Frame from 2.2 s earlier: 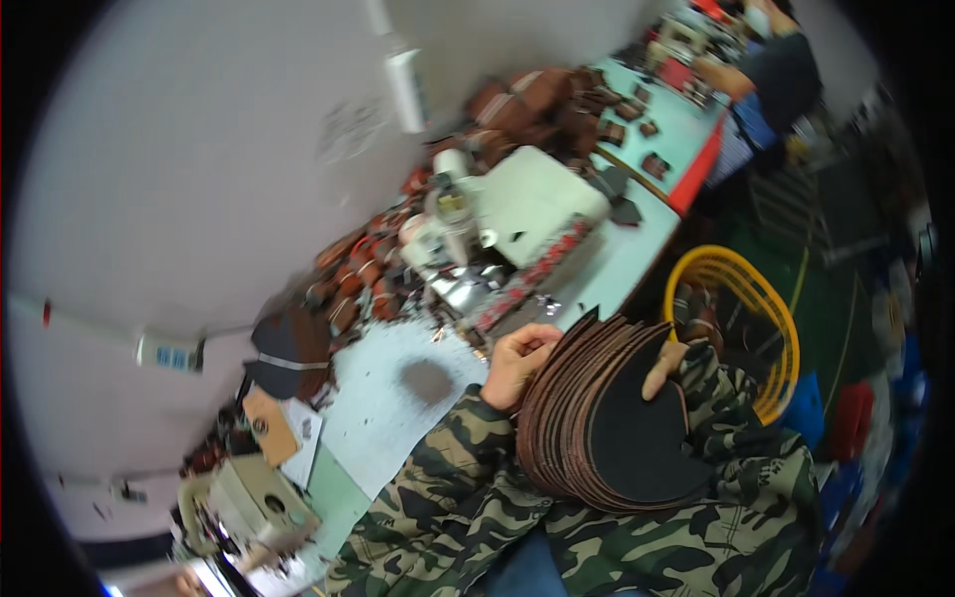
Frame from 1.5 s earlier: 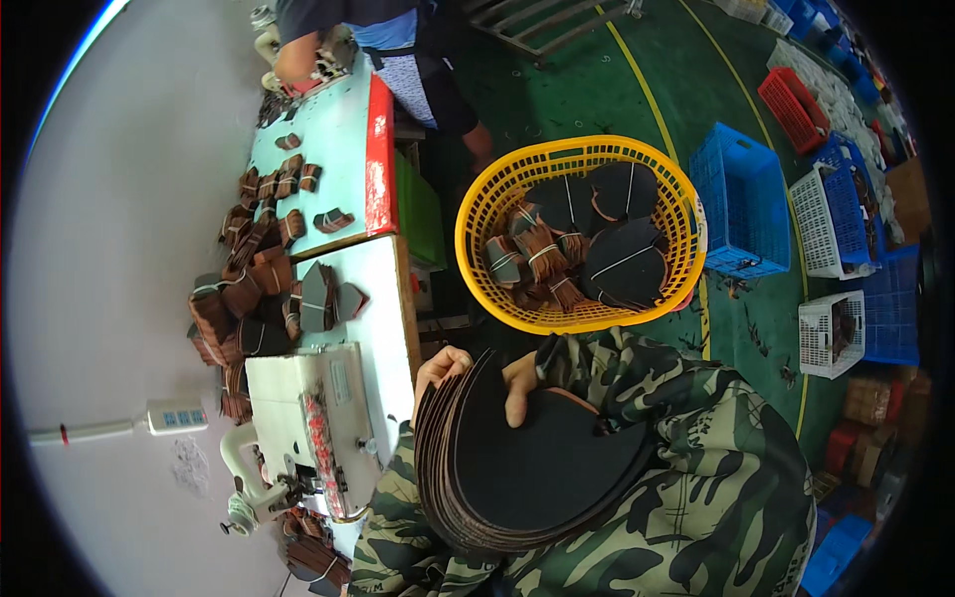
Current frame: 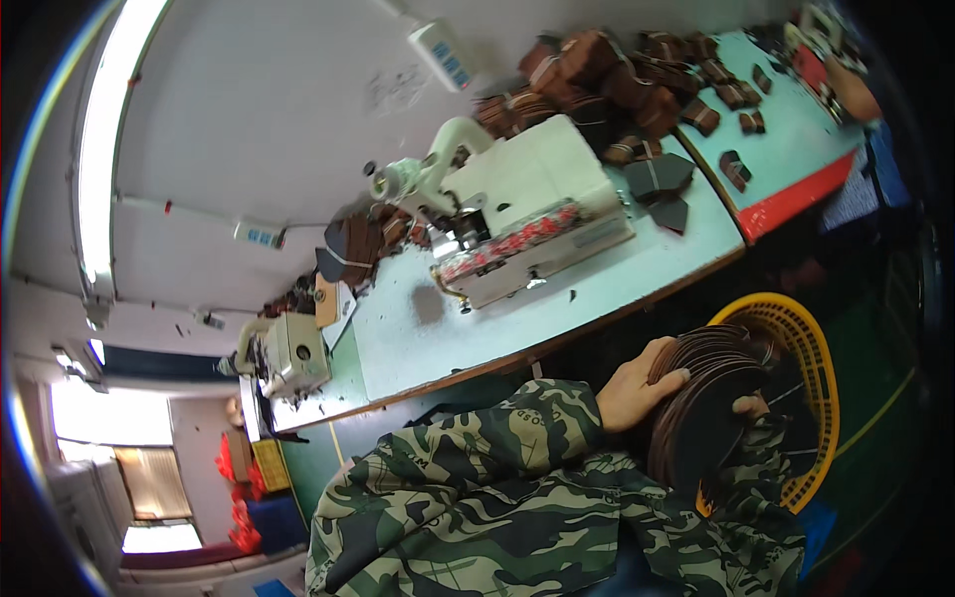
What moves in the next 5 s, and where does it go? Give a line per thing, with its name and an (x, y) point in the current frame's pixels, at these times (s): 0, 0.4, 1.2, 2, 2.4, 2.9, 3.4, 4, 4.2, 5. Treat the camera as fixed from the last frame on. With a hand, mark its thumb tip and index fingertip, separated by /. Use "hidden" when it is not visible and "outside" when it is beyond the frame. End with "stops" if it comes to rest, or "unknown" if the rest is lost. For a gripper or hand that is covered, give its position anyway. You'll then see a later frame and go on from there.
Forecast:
stack of black curved leather pieces: (707, 400) (640, 399) (576, 380) (568, 378) (536, 378) (528, 382) (572, 395) (601, 412) (598, 411) (605, 380)
white elastic band: hidden hidden hidden (425, 235) (407, 256) (428, 176) hidden hidden hidden hidden
left hand: (685, 379)/(676, 339) (506, 337)/(538, 332) (395, 269)/(392, 265) (425, 258)/(427, 254) (407, 246)/(405, 236) (422, 208)/(424, 192) (397, 170)/(397, 167) (397, 203)/(400, 194) (416, 273)/(416, 271) (562, 329)/(565, 345)
right hand: (706, 392)/(700, 383) (665, 374)/(666, 368) (578, 344)/(591, 343) (573, 348)/(584, 346) (573, 350)/(583, 347) (580, 381)/(585, 372) (621, 391)/(615, 380) (639, 401)/(631, 390) (636, 401)/(627, 390) (636, 381)/(631, 364)

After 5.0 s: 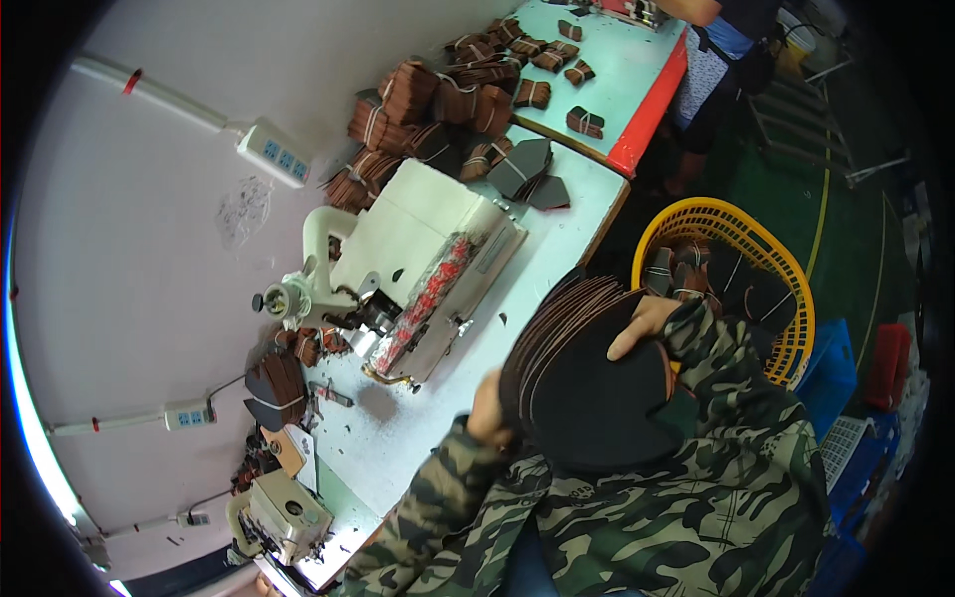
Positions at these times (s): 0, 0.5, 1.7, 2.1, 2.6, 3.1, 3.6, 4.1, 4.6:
stack of black curved leather pieces: (589, 381) (642, 392) (756, 302) (769, 292) (736, 294) hidden hidden hidden hidden
stack of notched brown and black leather pieces: (275, 391) (275, 391) (275, 391) (275, 391) (275, 391) (275, 391) (275, 391) (273, 390) (300, 447)
flat metal knife: (333, 396) (333, 396) (333, 396) (333, 396) (333, 396) (328, 388) (316, 366) stops
white elastic band: hidden (587, 316) (757, 295) (772, 292) hidden hidden hidden hidden hidden
white elastic band: (275, 404) (275, 404) (275, 404) (275, 404) (275, 404) (275, 404) (275, 404) (274, 390) (306, 460)
left hand: (512, 357)/(524, 369) (600, 273)/(604, 295) (517, 412)/(516, 416) (510, 417)/(510, 418) (449, 420)/(456, 425) (358, 384)/(354, 393) (313, 394)/(324, 393) (272, 396)/(281, 398) (313, 472)/(316, 459)
right hand: (611, 359)/(594, 347) (599, 387)/(585, 348) (756, 324)/(777, 321) (742, 315)/(742, 306) (649, 288)/(647, 277) (493, 323)/(499, 317) (525, 310)/(528, 306) (514, 312)/(522, 298) (456, 389)/(470, 370)

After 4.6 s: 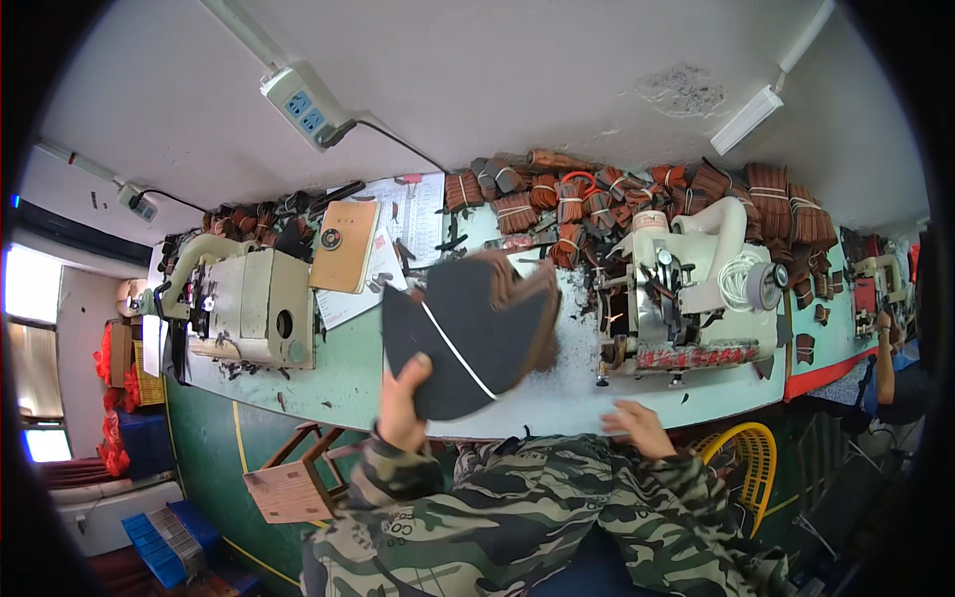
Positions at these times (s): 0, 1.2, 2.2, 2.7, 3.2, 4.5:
stack of notched brown and black leather pieces: (469, 331) (508, 369) (530, 390) (646, 427) (643, 430) (619, 416)
white elastic band: (458, 351) (464, 370) hidden hidden hidden hidden
left hand: (429, 358)/(427, 336) (457, 408)/(460, 411) (426, 287)/(423, 291) (483, 280)/(465, 256) (486, 470)/(476, 441) (387, 349)/(387, 330)
right hand: (619, 407)/(620, 393) (545, 362)/(529, 353) (569, 397)/(567, 353) (686, 461)/(680, 418) (674, 445)/(660, 436) (632, 428)/(638, 404)

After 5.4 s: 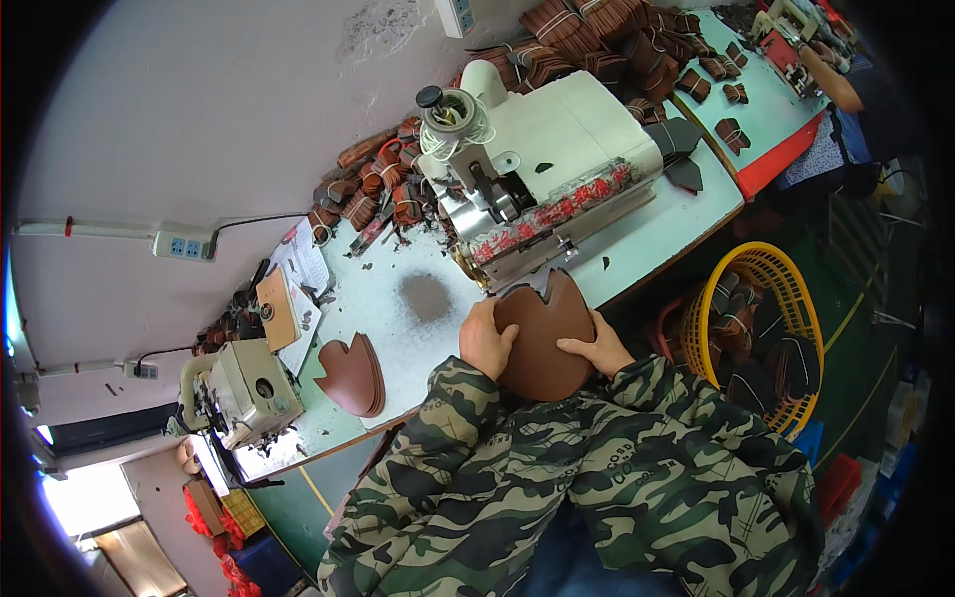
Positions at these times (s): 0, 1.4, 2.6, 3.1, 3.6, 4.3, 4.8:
stack of notched brown and black leather pieces: (543, 337) (515, 315) (546, 332) stops
left hand: (511, 326)/(499, 303) (553, 329)/(527, 328) (333, 376)/(344, 379) (501, 329)/(491, 311) (522, 336)/(518, 315) (523, 329)/(516, 307) (394, 307)/(390, 284)
right hand: (562, 343)/(577, 309) (545, 367)/(579, 300) (570, 331)/(574, 304) (573, 349)/(576, 308) (567, 351)/(572, 307) (570, 352)/(576, 311) (580, 338)/(595, 306)

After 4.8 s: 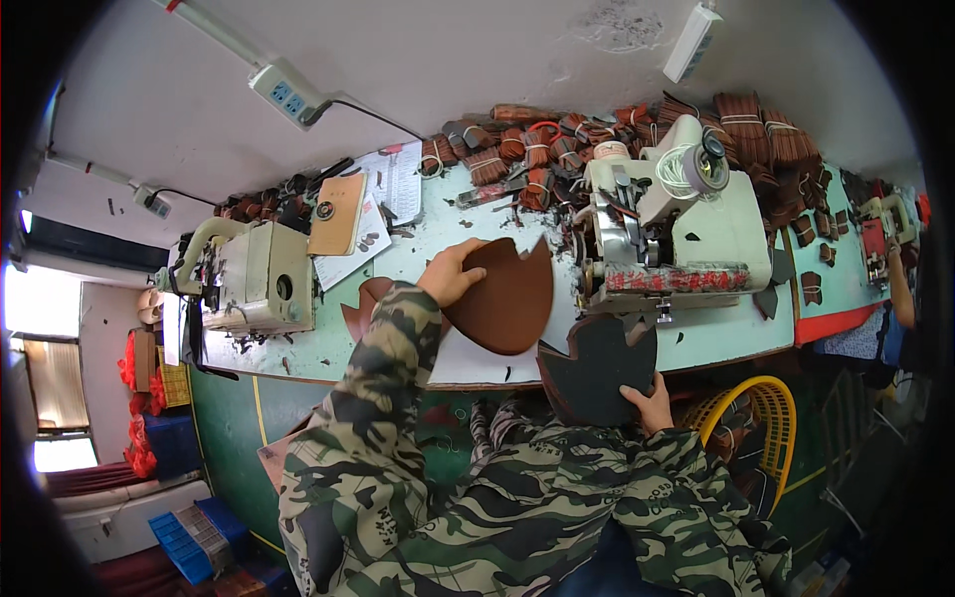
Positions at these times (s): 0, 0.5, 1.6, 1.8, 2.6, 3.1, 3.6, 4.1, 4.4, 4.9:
stack of notched brown and black leather pieces: (600, 370) (606, 355) (596, 370) (598, 371) (585, 373) (597, 376) (595, 374) (588, 354) (592, 370) (591, 370)
small stack of reddish-brown leather pieces: (366, 306) (366, 306) (366, 306) (366, 306) (366, 306) (366, 306) (366, 306) (366, 306) (366, 306) (403, 312)
left hand: (488, 278)/(493, 254) (614, 362)/(599, 360) (462, 323)/(464, 307) (575, 345)/(570, 322) (450, 275)/(453, 265) (581, 350)/(579, 326) (571, 345)/(573, 331) (593, 359)/(578, 354) (582, 342)/(578, 355) (363, 302)/(363, 301)
right hand: (627, 388)/(644, 366) (607, 405)/(653, 354) (612, 395)/(644, 351) (610, 397)/(640, 354) (623, 380)/(636, 365) (622, 381)/(636, 365) (633, 371)/(633, 368) (595, 393)/(613, 363) (587, 384)/(605, 360) (619, 381)/(622, 362)

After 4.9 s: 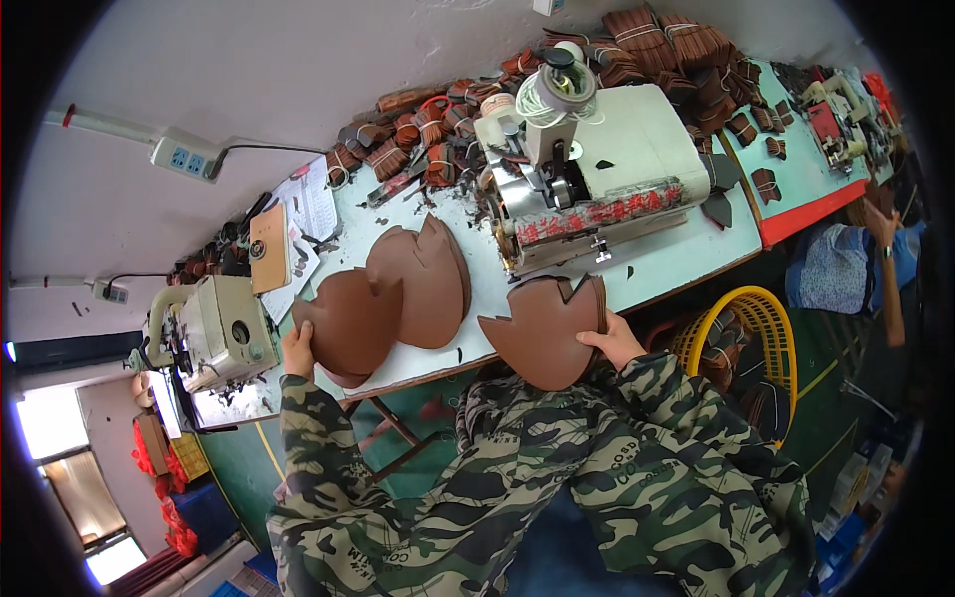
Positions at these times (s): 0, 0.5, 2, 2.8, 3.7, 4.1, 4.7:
stack of notched brown and black leather pieces: (546, 331) (553, 334) (536, 321) (447, 313) (418, 266) (428, 312) (440, 305)
small stack of reddish-brown leather pieces: (349, 325) (342, 335) (342, 335) (340, 345) (355, 332) hidden hidden
left hand: (311, 327)/(313, 325) (524, 315)/(515, 290) (541, 328)/(522, 309) (324, 358)/(323, 351) (333, 330)/(315, 334) (369, 325)/(369, 318) (408, 267)/(384, 232)
right hand: (578, 335)/(578, 314) (584, 344)/(578, 319) (560, 315)/(559, 321) (498, 315)/(491, 295) (426, 244)/(436, 221) (457, 288)/(474, 277) (464, 311)/(487, 295)

